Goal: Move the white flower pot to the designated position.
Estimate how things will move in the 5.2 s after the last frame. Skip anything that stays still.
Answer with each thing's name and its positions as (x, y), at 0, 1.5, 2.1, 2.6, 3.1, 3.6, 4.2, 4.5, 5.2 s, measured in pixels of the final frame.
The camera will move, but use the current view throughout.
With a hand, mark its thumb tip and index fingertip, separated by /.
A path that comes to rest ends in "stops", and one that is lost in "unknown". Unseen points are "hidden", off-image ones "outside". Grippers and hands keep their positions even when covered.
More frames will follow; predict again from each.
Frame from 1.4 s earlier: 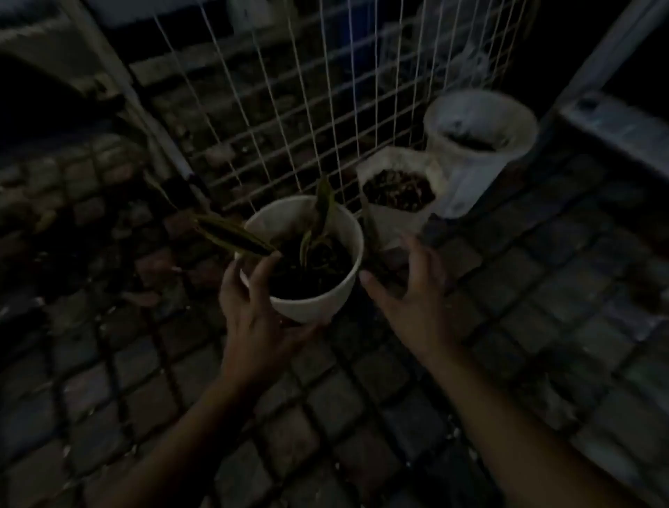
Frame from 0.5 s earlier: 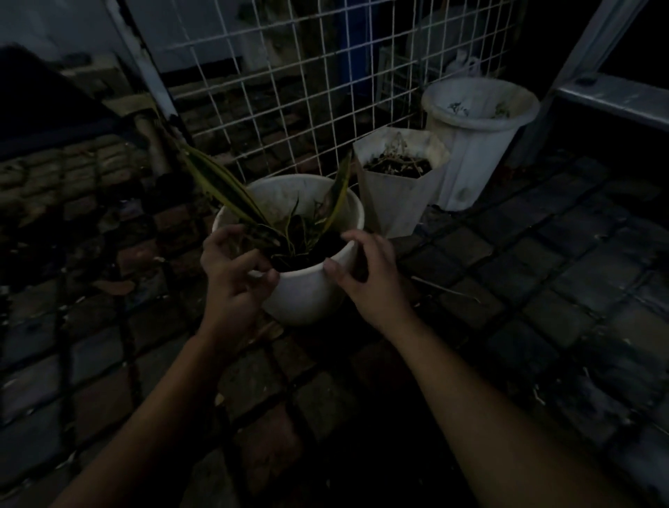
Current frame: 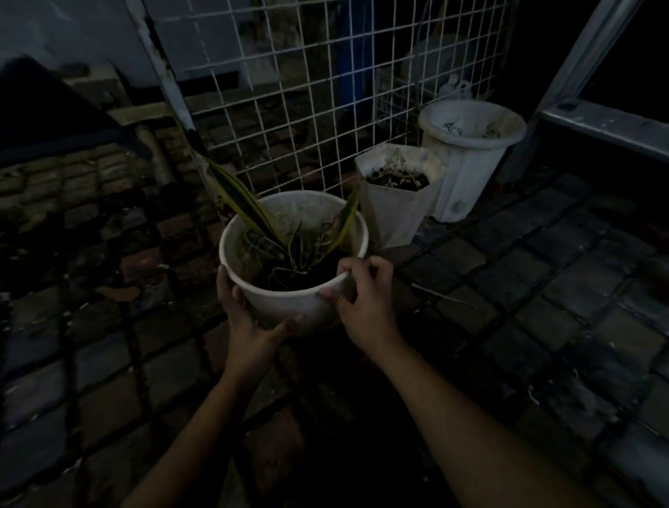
left hand: (303, 317)/(227, 261) (315, 315)/(251, 278) unknown
right hand: (323, 292)/(334, 272) (326, 306)/(360, 259) unknown

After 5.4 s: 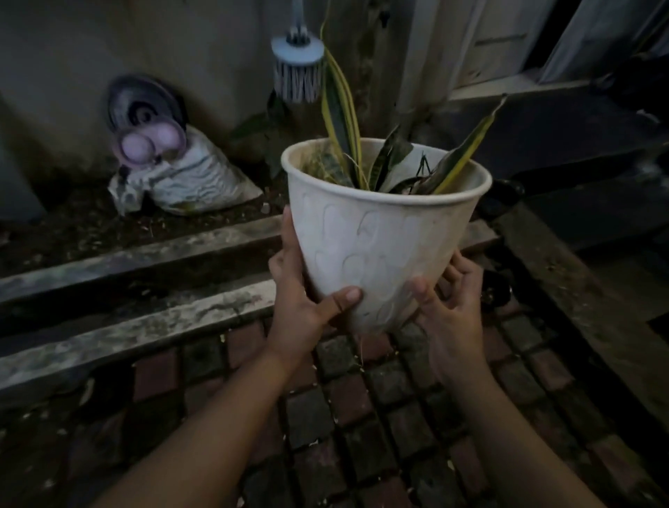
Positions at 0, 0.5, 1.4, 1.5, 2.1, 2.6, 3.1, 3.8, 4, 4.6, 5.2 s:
round white pot with snake plant: (380, 230) (367, 328) (377, 318) (380, 317) (376, 322) (378, 317) (382, 315) (386, 314) (386, 315) (388, 315) (389, 310)
left hand: (363, 280)/(287, 210) (360, 342)/(314, 286) (357, 347)/(334, 307) (360, 351)/(337, 310) (341, 315)/(324, 295) (355, 315)/(355, 321) (372, 317)/(367, 312) (376, 316)/(368, 313) (378, 317)/(368, 312) (380, 320)/(370, 306) (384, 317)/(382, 291)
right hand: (411, 277)/(447, 242) (389, 336)/(411, 311) (386, 346)/(409, 332) (388, 351)/(410, 335) (410, 333)/(423, 318) (408, 316)/(425, 291) (416, 307)/(427, 290) (407, 317)/(403, 320) (408, 317)/(403, 318) (404, 318)/(401, 318) (405, 317)/(400, 304)

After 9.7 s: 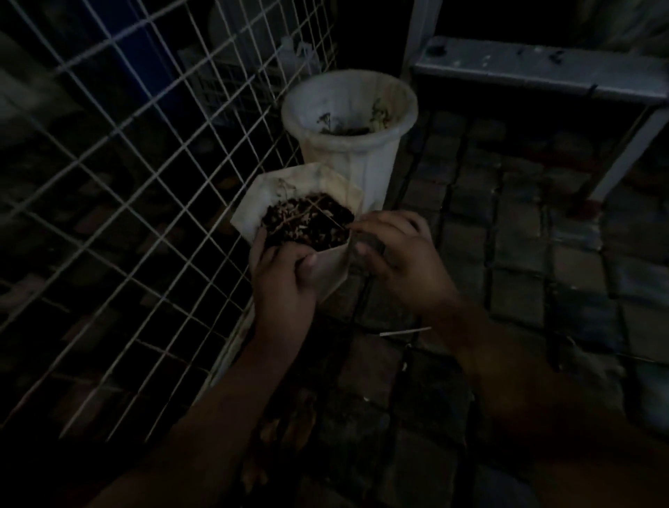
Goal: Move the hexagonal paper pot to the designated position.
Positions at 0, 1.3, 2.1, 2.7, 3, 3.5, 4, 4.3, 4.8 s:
hexagonal paper pot with soil: (303, 225) (329, 249) (330, 263) (326, 256) (343, 265) outside hidden hidden hidden
left hand: (309, 255)/(309, 263) (270, 269)/(259, 248) (362, 328)/(278, 272) (362, 333)/(290, 272) (364, 335)/(314, 276) unknown
right hand: (358, 247)/(350, 226) (304, 305)/(303, 299) (370, 316)/(390, 254) (356, 322)/(379, 267) (366, 333)/(396, 276) unknown

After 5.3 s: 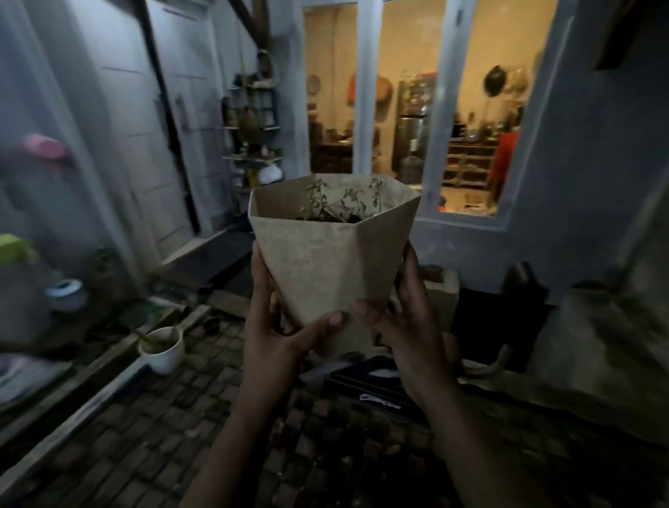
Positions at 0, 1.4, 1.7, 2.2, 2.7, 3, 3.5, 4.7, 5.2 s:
hexagonal paper pot with soil: (332, 257) (67, 262) (77, 270) (116, 329) (130, 378) stops
left hand: (339, 315)/(259, 240) (88, 278)/(33, 274) (96, 282)/(51, 286) (131, 338)/(101, 338) (143, 386)/(117, 390) (141, 387)/(114, 391) (137, 391)/(114, 393) (124, 391)/(113, 388) (129, 387)/(119, 385)
right hand: (352, 300)/(399, 234) (104, 282)/(103, 253) (109, 277)/(108, 261) (130, 338)/(137, 322) (143, 386)/(148, 369) (141, 386)/(143, 369) (137, 381)/(142, 371) (134, 377)/(138, 363) (135, 376)/(136, 378)

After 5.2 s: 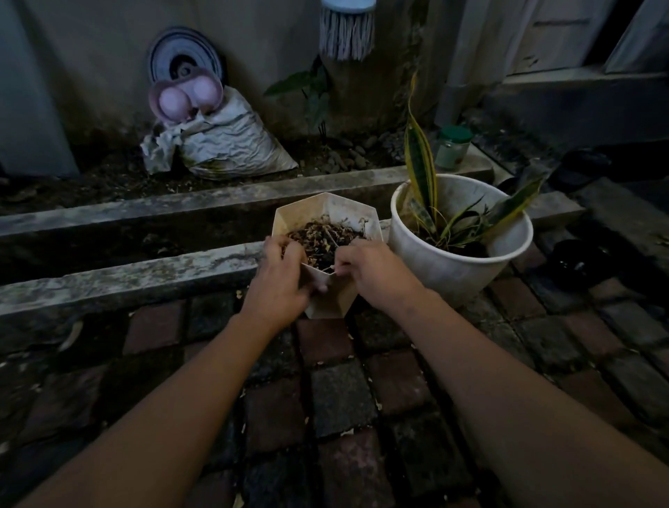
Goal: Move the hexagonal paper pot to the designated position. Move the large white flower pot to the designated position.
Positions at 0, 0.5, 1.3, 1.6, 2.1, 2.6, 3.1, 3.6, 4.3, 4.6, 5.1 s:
hexagonal paper pot with soil: (327, 252) (324, 253) (332, 252) (331, 253) outside hidden hidden hidden hidden hidden hidden
left hand: (319, 284)/(300, 260) (303, 282)/(294, 261) (318, 282)/(309, 269) (321, 283)/(312, 268) outside unknown
right hand: (345, 269)/(341, 279) (334, 272)/(331, 279) (344, 267)/(332, 272) (342, 269)/(336, 274) outside unknown

